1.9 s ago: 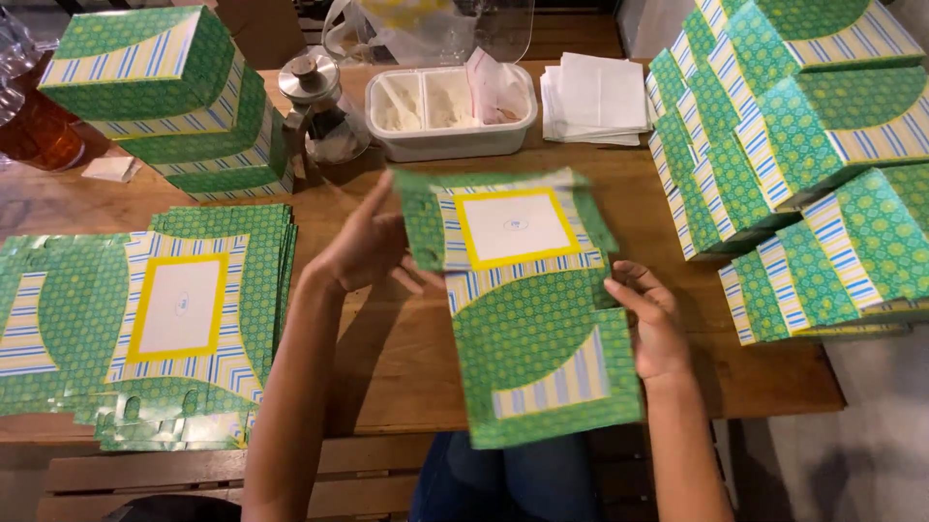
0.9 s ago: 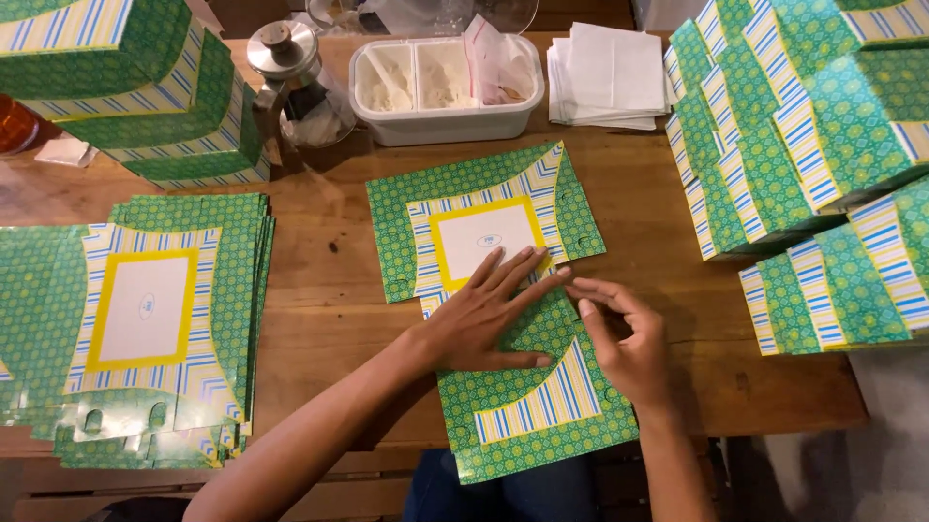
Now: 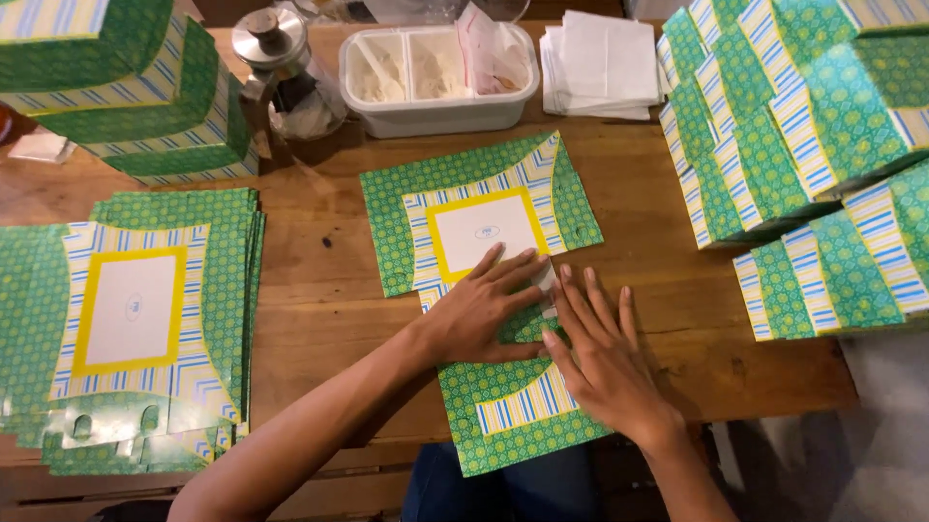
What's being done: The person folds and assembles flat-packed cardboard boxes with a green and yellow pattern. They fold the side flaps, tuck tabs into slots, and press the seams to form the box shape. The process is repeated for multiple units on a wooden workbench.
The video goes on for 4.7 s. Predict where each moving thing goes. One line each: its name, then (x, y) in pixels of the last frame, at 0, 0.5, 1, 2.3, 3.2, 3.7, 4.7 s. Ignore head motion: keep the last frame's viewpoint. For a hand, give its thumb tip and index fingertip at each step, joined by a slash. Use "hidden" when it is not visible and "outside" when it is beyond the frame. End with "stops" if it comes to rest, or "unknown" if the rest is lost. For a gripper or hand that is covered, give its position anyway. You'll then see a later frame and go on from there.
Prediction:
left hand: (546, 353)/(552, 292) (544, 348)/(545, 297) (542, 355)/(544, 297) (541, 352)/(544, 297) (547, 353)/(548, 291) (544, 352)/(543, 294) (428, 263)/(430, 229)
right hand: (545, 337)/(552, 276) (525, 303)/(540, 240) (545, 360)/(554, 303) (534, 324)/(544, 264) (549, 331)/(551, 270) (548, 308)/(542, 264) (506, 245)/(526, 241)

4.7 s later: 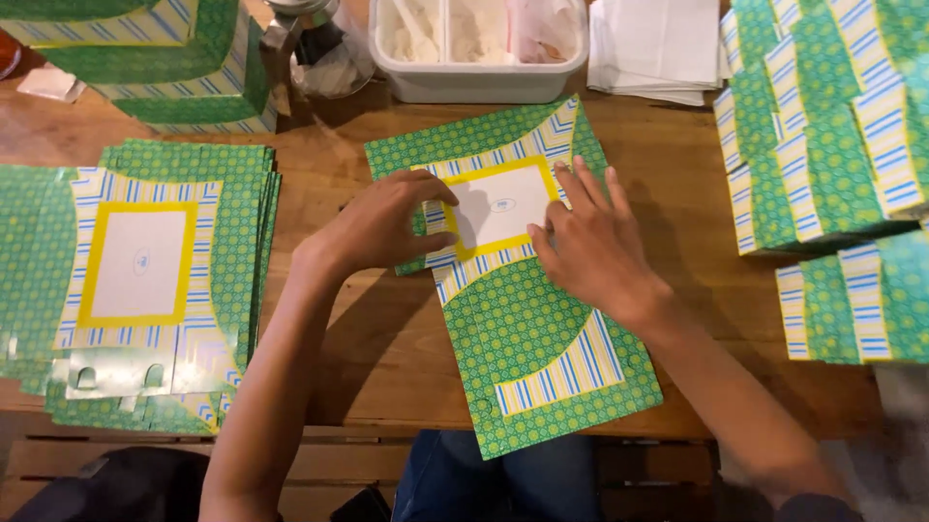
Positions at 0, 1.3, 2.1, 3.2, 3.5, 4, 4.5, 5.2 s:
green and yellow patterned cardboard box blank: (511, 270) (531, 255) stops
left hand: (447, 242)/(453, 205) (484, 314)/(442, 257) (488, 282)/(418, 235) (472, 292)/(487, 263) (464, 256)/(475, 223) (470, 254)/(471, 222) (476, 301)/(480, 235) (467, 249)/(463, 208)
right hand: (532, 230)/(554, 227) (532, 218)/(543, 173) (535, 219)/(544, 173) (517, 232)/(518, 186) (494, 256)/(519, 184) stops

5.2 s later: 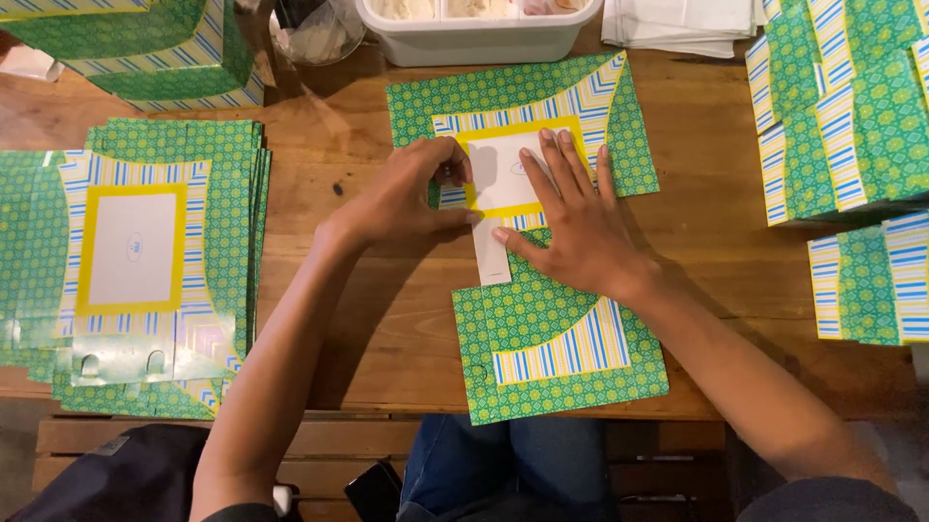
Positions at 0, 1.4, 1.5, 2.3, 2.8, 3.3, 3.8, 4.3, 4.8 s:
green and yellow patterned cardboard box blank: (537, 232) (536, 232) (537, 233) (538, 233) (537, 232) (539, 236) (573, 211) (536, 179) (525, 207)
left hand: (468, 226)/(464, 182) (475, 237)/(478, 199) (472, 230)/(478, 198) (477, 251)/(481, 200) (483, 289)/(493, 211) (474, 256)/(478, 217) (482, 220)/(499, 210) (447, 148)/(449, 158) (460, 188)/(431, 188)
right hand: (497, 234)/(521, 158) (496, 235)/(520, 159) (497, 236)/(521, 159) (498, 235)/(522, 159) (495, 232)/(521, 157) (623, 207)/(562, 210) (662, 186)/(656, 185) (641, 180)/(620, 174) (585, 185)/(614, 197)

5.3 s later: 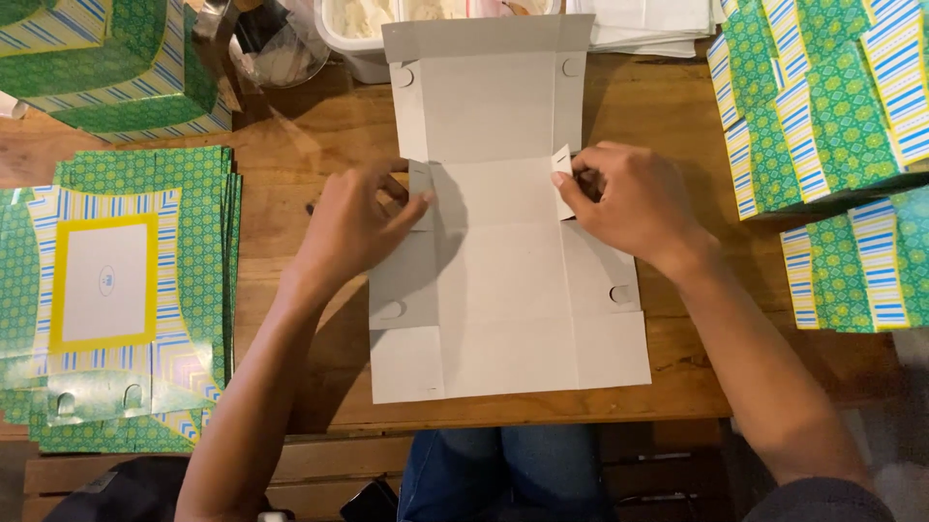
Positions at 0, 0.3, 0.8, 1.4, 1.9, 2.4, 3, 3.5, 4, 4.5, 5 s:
green and yellow patterned cardboard box blank: (498, 216) (500, 217) (502, 219) (500, 230) (494, 229) (495, 230) (494, 229) (492, 231) (475, 232) stops
left hand: (425, 198)/(411, 169) (446, 207)/(432, 173) (483, 250)/(497, 178) (537, 311)/(531, 201) (540, 307)/(552, 254) (523, 334)/(536, 260) (531, 349)/(540, 258) (534, 316)/(552, 248) (528, 318)/(545, 230) stops
right hand: (560, 176)/(575, 186) (566, 172)/(567, 192) (637, 231)/(626, 217) (599, 199)/(586, 212) (552, 235)/(536, 219) (531, 342)/(508, 346) (600, 307)/(626, 324) (579, 202)/(580, 201) (539, 356)/(548, 288) (549, 345)/(556, 278) (517, 284)/(554, 211)

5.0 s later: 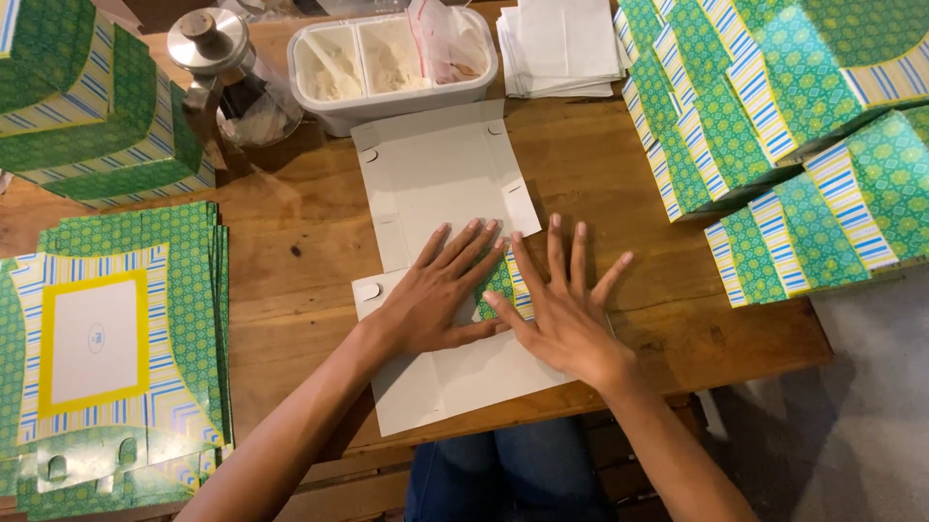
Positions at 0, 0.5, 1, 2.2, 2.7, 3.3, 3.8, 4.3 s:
left hand: (504, 326)/(506, 241) (503, 325)/(504, 240) (508, 327)/(506, 239) (506, 329)/(507, 241) (508, 329)/(509, 241) (505, 323)/(505, 238) (506, 331)/(506, 245) (461, 295)/(448, 228)
right hand: (490, 294)/(514, 230) (498, 321)/(521, 249) (523, 376)/(531, 305) (511, 336)/(524, 266) (531, 376)/(536, 308) (504, 308)/(511, 245) (501, 314)/(516, 260) (464, 337)/(486, 276)

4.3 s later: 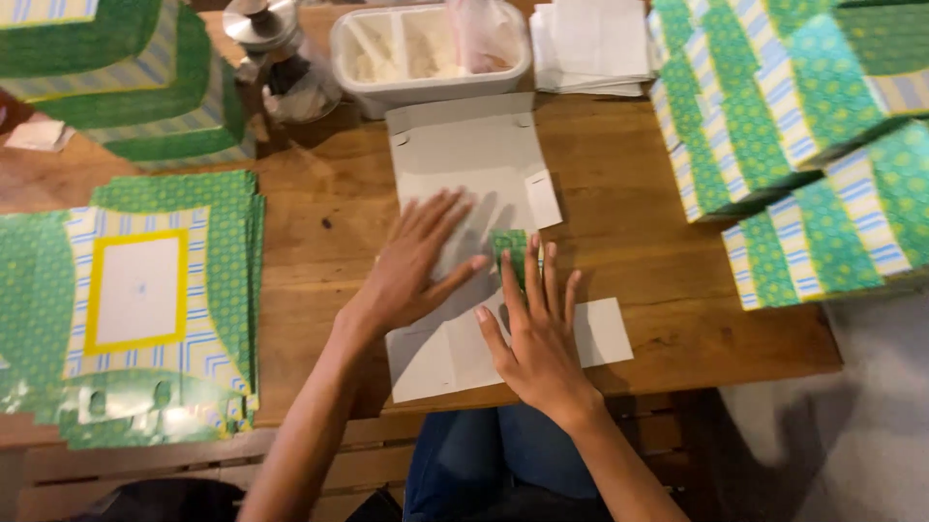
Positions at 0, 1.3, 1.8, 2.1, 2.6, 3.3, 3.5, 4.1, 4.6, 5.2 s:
left hand: (479, 272)/(471, 208) (408, 258)/(377, 265) (451, 308)/(443, 259) (479, 329)/(473, 283) (460, 358)/(459, 310) (464, 308)/(445, 273) (463, 288)/(442, 253) (479, 353)/(446, 297) (489, 361)/(450, 311) (487, 312)/(449, 259)
right hand: (479, 312)/(504, 257) (459, 313)/(487, 257) (492, 297)/(495, 248) (492, 298)/(493, 246) (477, 314)/(477, 261) stops

